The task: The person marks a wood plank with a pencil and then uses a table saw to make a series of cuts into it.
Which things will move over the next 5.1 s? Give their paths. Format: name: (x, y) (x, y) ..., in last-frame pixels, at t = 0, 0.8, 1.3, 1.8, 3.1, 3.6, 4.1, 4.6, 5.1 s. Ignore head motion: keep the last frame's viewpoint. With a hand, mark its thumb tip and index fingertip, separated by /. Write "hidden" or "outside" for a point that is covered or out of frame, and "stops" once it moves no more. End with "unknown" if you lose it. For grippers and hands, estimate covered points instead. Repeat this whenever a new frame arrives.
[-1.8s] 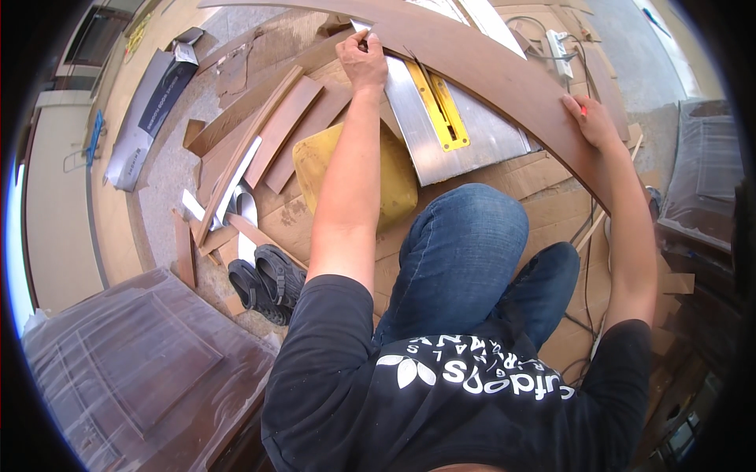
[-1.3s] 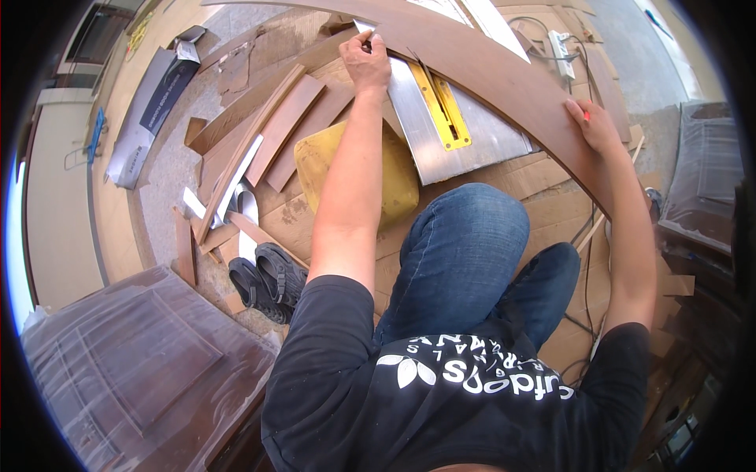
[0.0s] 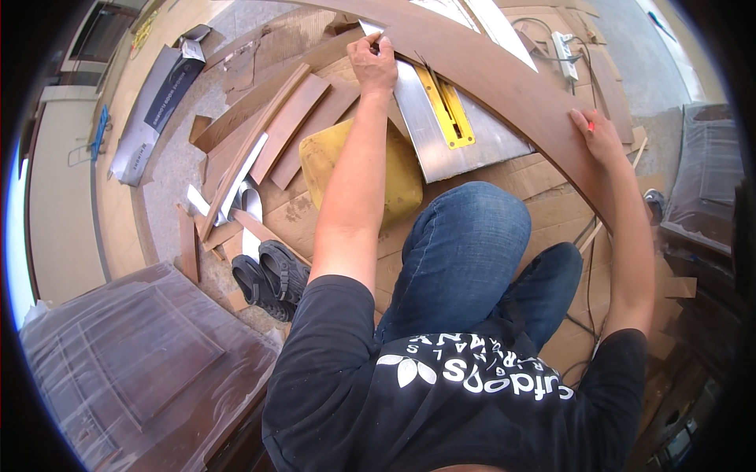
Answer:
red pencil: (591, 126) (592, 132) (592, 134) (592, 122) (588, 131) (591, 134) (589, 131) (592, 138) (594, 142)
right hand: (573, 111)/(581, 122) (574, 116)/(581, 124) (575, 119)/(581, 126) (573, 108)/(579, 116) (570, 115)/(578, 126) (573, 119)/(581, 130) (573, 115)/(581, 128) (574, 122)/(581, 132) (576, 125)/(586, 138)

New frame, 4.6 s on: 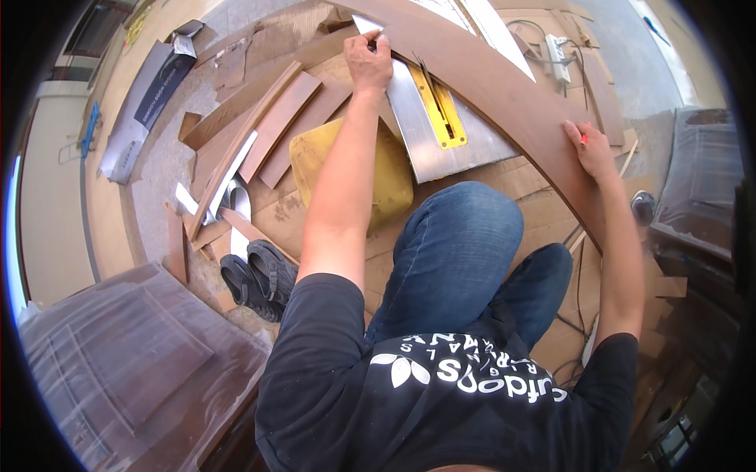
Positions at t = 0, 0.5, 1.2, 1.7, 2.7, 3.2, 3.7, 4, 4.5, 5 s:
red pencil: (584, 139) (586, 144) (584, 137) (583, 134) (582, 133) (585, 137) (585, 142) (587, 144) (584, 123) (585, 129)
right hand: (566, 123)/(572, 133) (568, 127)/(577, 139) (567, 121)/(574, 131) (566, 117)/(573, 128) (565, 119)/(571, 126) (567, 121)/(573, 129) (569, 125)/(577, 136) (571, 129)/(577, 138) (566, 110)/(571, 116) (568, 115)/(572, 122)

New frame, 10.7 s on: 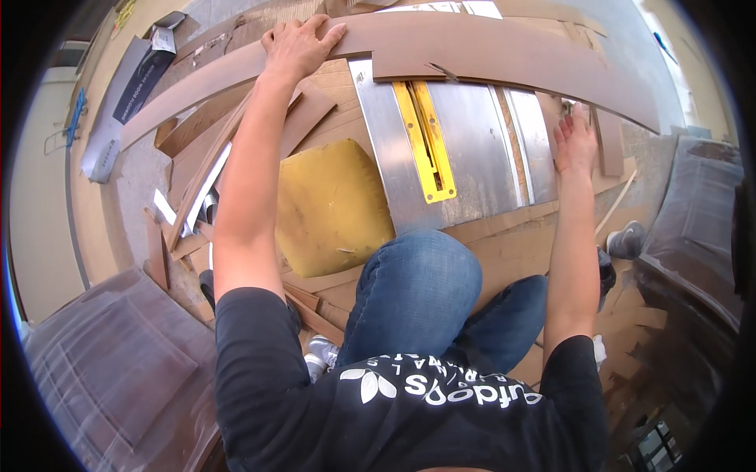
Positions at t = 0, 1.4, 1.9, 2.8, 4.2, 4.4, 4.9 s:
long brown wood plank: (408, 44) (398, 53) (399, 69) (394, 53) (394, 63) stops
left hand: (343, 31)/(324, 19) (315, 62)/(319, 59) (324, 81)/(326, 75) (322, 69)/(326, 66) (320, 84)/(322, 80) stops
right hand: (578, 103)/(573, 108) (531, 59)/(530, 57) (536, 76)/(536, 74) (533, 63)/(533, 60) (532, 71)/(532, 71) stops

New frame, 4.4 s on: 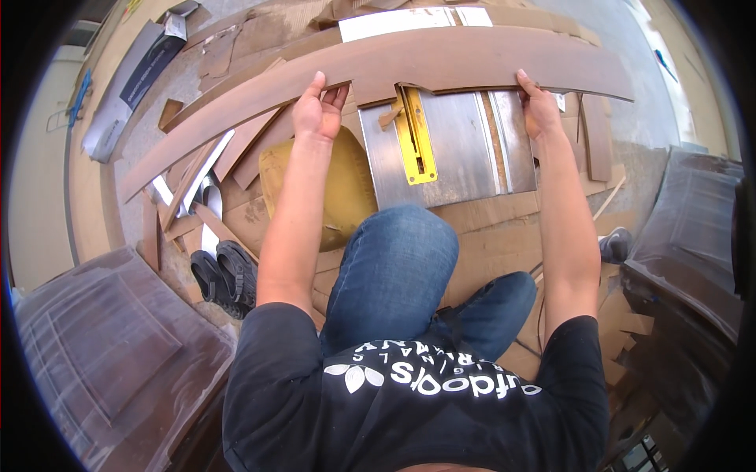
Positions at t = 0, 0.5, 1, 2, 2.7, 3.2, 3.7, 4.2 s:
long brown wood plank: (387, 59) (386, 60) (390, 42) (395, 64) (396, 57) (391, 43) (398, 59) (394, 40)
red pencil: hidden hidden hidden hidden (546, 86) (541, 71) (549, 91) (544, 71)
left hand: (319, 73)/(322, 71) (318, 76)/(320, 73) (328, 50)/(326, 48) (333, 74)/(327, 70) (334, 66)/(331, 63) (331, 52)/(328, 51) (337, 69)/(333, 67) (335, 48)/(330, 47)
right hand: (517, 69)/(518, 70) (515, 70)/(514, 73) (520, 59)/(520, 62) (528, 75)/(528, 74) (530, 74)/(532, 74) (524, 62)/(525, 64) (533, 79)/(533, 80) (526, 62)/(527, 64)

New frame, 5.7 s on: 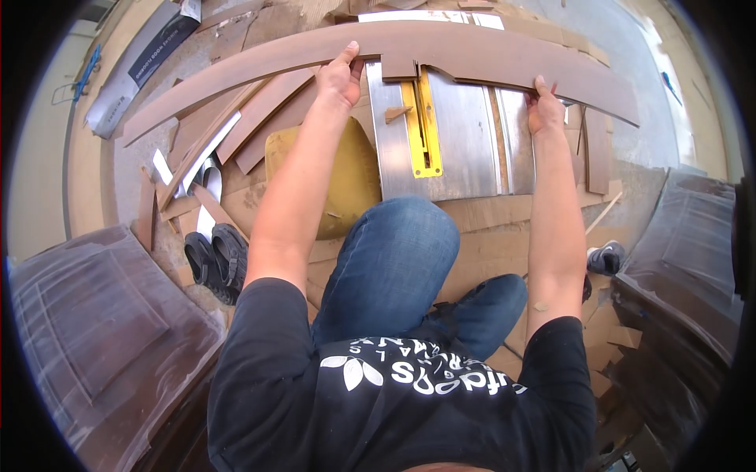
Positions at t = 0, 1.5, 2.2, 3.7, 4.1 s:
long brown wood plank: (412, 44) (417, 55) (415, 42) (417, 63) (414, 39)
red pencil: (553, 88) (559, 103) (557, 88) (562, 111) (559, 88)
left hand: (355, 45)/(348, 44) (361, 58)/(353, 56) (361, 45)/(351, 43) (363, 66)/(355, 64) (360, 44)/(354, 42)
right hand: (538, 77)/(539, 77) (544, 91)/(545, 91) (540, 77)/(541, 78) (541, 95)/(542, 95) (536, 74)/(536, 75)

